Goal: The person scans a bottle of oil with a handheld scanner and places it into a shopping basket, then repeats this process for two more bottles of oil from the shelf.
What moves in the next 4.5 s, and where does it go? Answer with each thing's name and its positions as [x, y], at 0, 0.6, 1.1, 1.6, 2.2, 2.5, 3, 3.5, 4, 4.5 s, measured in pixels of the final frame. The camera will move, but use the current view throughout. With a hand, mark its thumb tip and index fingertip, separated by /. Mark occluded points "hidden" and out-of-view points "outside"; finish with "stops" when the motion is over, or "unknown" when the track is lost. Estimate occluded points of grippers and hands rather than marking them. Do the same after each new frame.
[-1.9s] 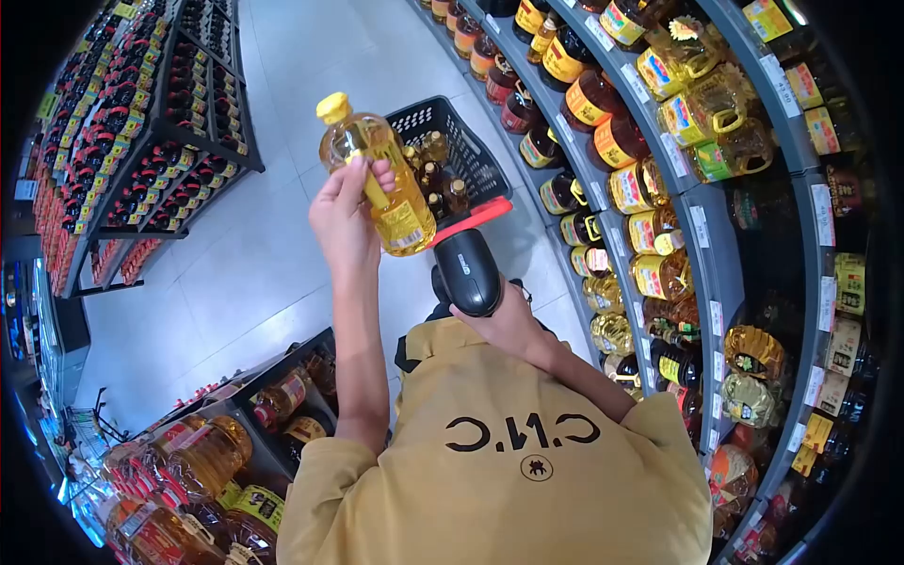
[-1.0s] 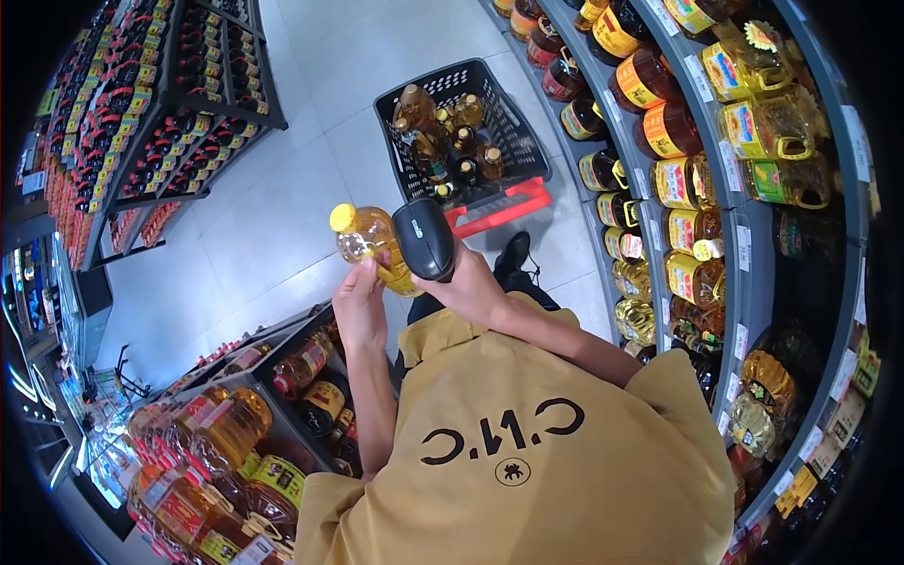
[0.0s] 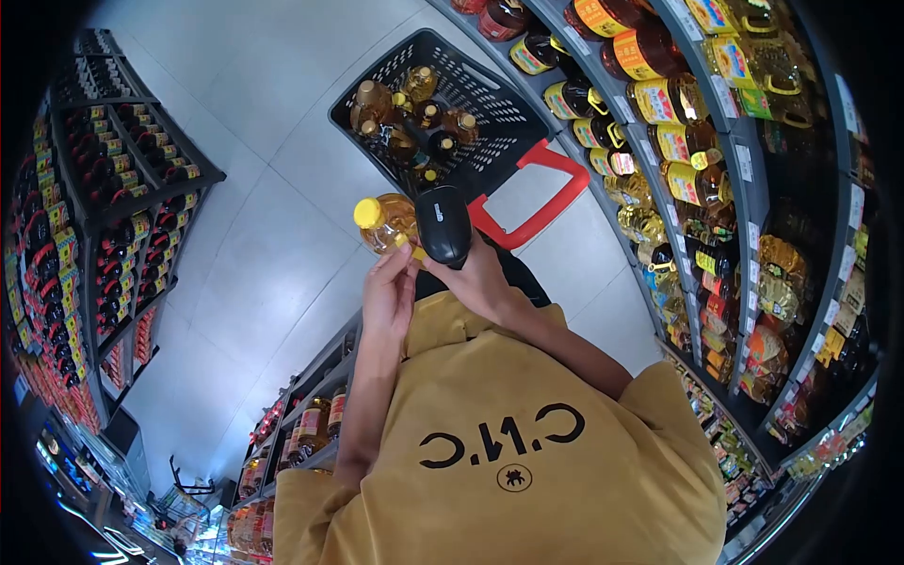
yellow-capped oil bottle with handle: [393, 229] [399, 169] [407, 137] [402, 130] [410, 117] [413, 119] [418, 106] stops
black handheld barcode scanner: [444, 226] [453, 168] [453, 150] [447, 136] [457, 134] [459, 139] [458, 123] [452, 118] stops
left hand: [403, 246]/[411, 237] [409, 187]/[415, 183] [407, 153]/[421, 152] [399, 137]/[417, 144] [396, 123]/[411, 124] [396, 124]/[410, 126] [405, 111]/[417, 111] stops
right hand: [426, 259]/[439, 227] [440, 194]/[444, 175] [426, 165]/[434, 160] [419, 141]/[423, 144] [433, 135]/[436, 139] [436, 138]/[439, 142] [435, 122]/[439, 126] [432, 119]/[433, 124] stops

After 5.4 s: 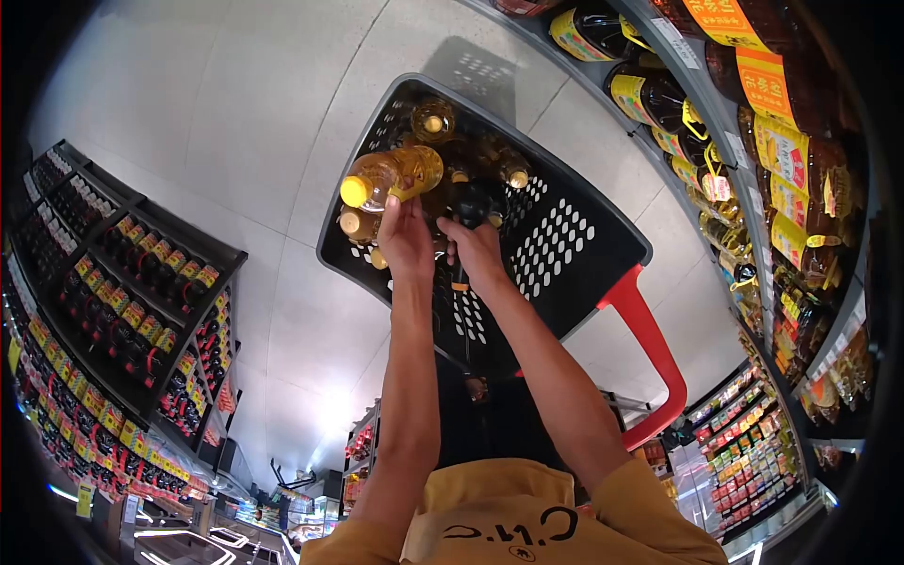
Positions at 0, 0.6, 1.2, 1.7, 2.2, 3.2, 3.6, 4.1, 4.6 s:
yellow-capped oil bottle with handle: [394, 177] [387, 148] [390, 145] [394, 143] [407, 144] [400, 148] [402, 154] [408, 160] [404, 153]
black handheld barcode scanner: [475, 205] [449, 157] [445, 152] [450, 150] [468, 161] [466, 169] stops
left hand: [392, 197]/[392, 176] [403, 173]/[408, 167] [411, 171]/[414, 168] [412, 167]/[419, 169] [406, 166]/[415, 155] [405, 167]/[412, 153] [402, 175]/[413, 157] [402, 183]/[419, 165] [395, 171]/[409, 157]
right hand: [440, 219]/[449, 229] [421, 173]/[423, 182] [425, 167]/[423, 174] [427, 165]/[427, 175] [441, 182]/[448, 186] [443, 191]/[448, 191] [444, 189]/[446, 190] [449, 188]/[452, 192] [445, 188]/[453, 190]

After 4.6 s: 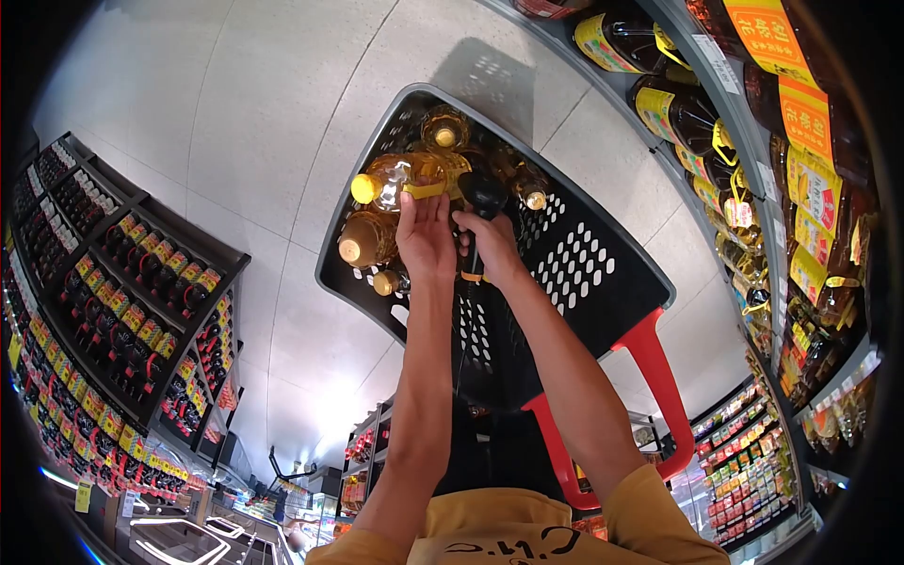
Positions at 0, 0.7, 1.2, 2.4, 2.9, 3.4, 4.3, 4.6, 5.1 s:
yellow-capped oil bottle with handle: [411, 177] [410, 179] [417, 180] [432, 166] [430, 165] [427, 180] stops
black handheld barcode scanner: [482, 195] [483, 200] [510, 230] [508, 225] [512, 227] [528, 252] [578, 560] [620, 564] [706, 513]
black shopping basket with red handle: [490, 246] [490, 246] [490, 246] [490, 246] [490, 246] [490, 246] [490, 246] [496, 277] [490, 256]
left hand: [401, 196]/[418, 178] [402, 195]/[418, 178] [409, 193]/[417, 181] [422, 168]/[429, 159] [430, 173]/[433, 163] [420, 255]/[429, 240] [509, 481]/[516, 469] [607, 523]/[608, 510] [649, 474]/[615, 474]
right hand: [456, 214]/[465, 215] [458, 217]/[468, 219] [481, 237]/[489, 238] [479, 235]/[489, 239] [481, 237]/[487, 237] [498, 256]/[504, 258] [549, 564]/[559, 552] outside/[600, 561] [683, 525]/[689, 514]

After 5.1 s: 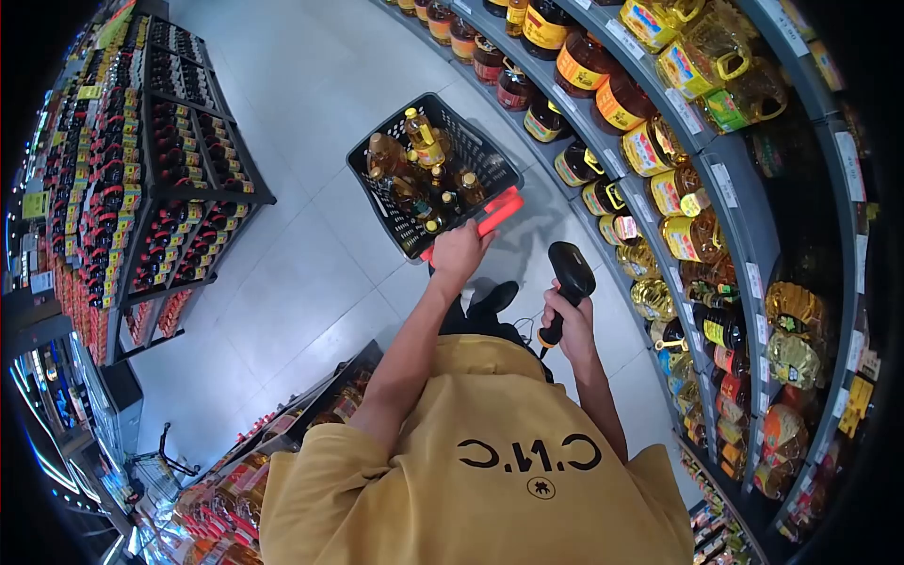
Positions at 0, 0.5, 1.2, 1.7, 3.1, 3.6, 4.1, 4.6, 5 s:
black handheld barcode scanner: [569, 275] [573, 260] [543, 219] [541, 202] [549, 138] [536, 134] [546, 125] [578, 123] [591, 122]
black shopping basket with red handle: [434, 172] [432, 172] [420, 145] [406, 126] [399, 107] [398, 105] [401, 101] stops
left hand: [498, 233]/[472, 236] [492, 228]/[465, 231] [459, 190]/[436, 193] [438, 161]/[414, 163] [440, 120]/[415, 128] [443, 113]/[420, 120] [452, 108]/[423, 118] stops
right hand: [548, 295]/[552, 285] [555, 276]/[558, 269] [521, 233]/[530, 229] [516, 217]/[523, 214] [531, 150]/[536, 152] [517, 150]/[523, 150] [526, 138]/[531, 147] [562, 140]/[566, 142] [575, 135]/[580, 143]

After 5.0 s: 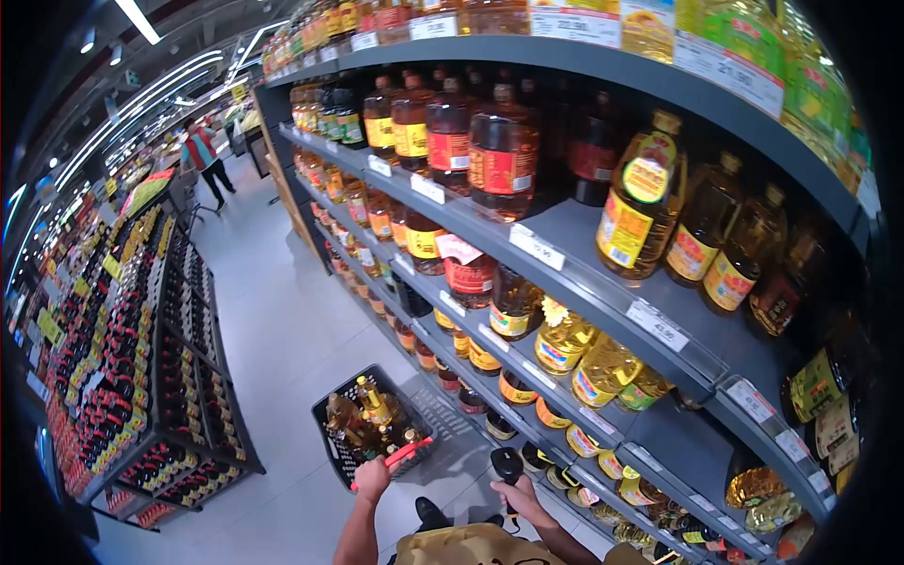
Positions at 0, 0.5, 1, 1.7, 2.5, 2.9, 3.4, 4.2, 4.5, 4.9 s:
black handheld barcode scanner: [507, 468] [459, 452] [433, 434] [439, 398] [416, 393] [388, 386] [393, 374] [397, 358] [392, 353] [402, 359]
black shopping basket with red handle: [371, 424] [360, 423] [353, 420] [358, 410] [330, 388] [318, 376] [317, 367] stops
left hand: [402, 463]/[382, 469] [403, 463]/[385, 471] [398, 459]/[385, 464] [391, 445]/[375, 452] [362, 399]/[350, 408] [346, 384]/[336, 393] [338, 374]/[326, 381] stops
right hand: [493, 484]/[500, 486] [448, 470]/[455, 467] [424, 453]/[431, 448] [431, 416]/[437, 416] [409, 408]/[414, 404] [378, 402]/[387, 401] [381, 388]/[390, 387] [383, 370]/[391, 365] [376, 365]/[384, 358] [386, 371]/[396, 364]

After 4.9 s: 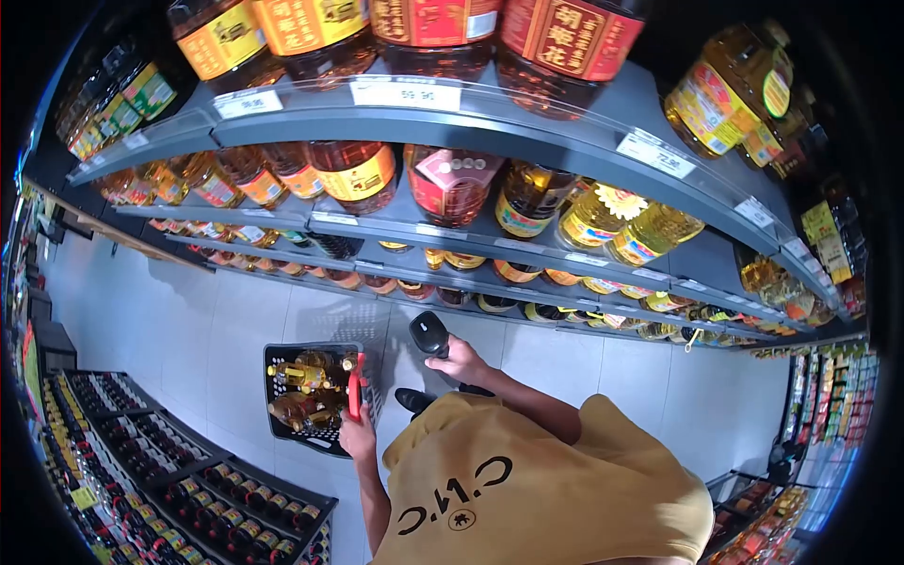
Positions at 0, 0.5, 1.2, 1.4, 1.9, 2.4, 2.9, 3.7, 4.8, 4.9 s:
black handheld barcode scanner: [429, 336] [448, 323] [475, 317] [488, 322] [521, 334] [551, 315] [548, 312] [590, 295] [785, 195] [778, 187]
left hand: [364, 406]/[352, 416] [367, 399]/[354, 408] [385, 389]/[354, 380] [418, 372]/[403, 357] [495, 329]/[486, 310] [530, 300]/[523, 281] [517, 319]/[508, 305] [566, 291]/[563, 277] [754, 140]/[755, 100] [746, 138]/[748, 99]
right hand: [427, 364]/[426, 345] [445, 351]/[442, 331] [472, 344]/[472, 324] [482, 348]/[487, 327] [514, 359]/[521, 336] [547, 340]/[550, 318] [546, 339]/[546, 316] [585, 325]/[585, 298] [760, 211]/[762, 211] [753, 210]/[756, 206]

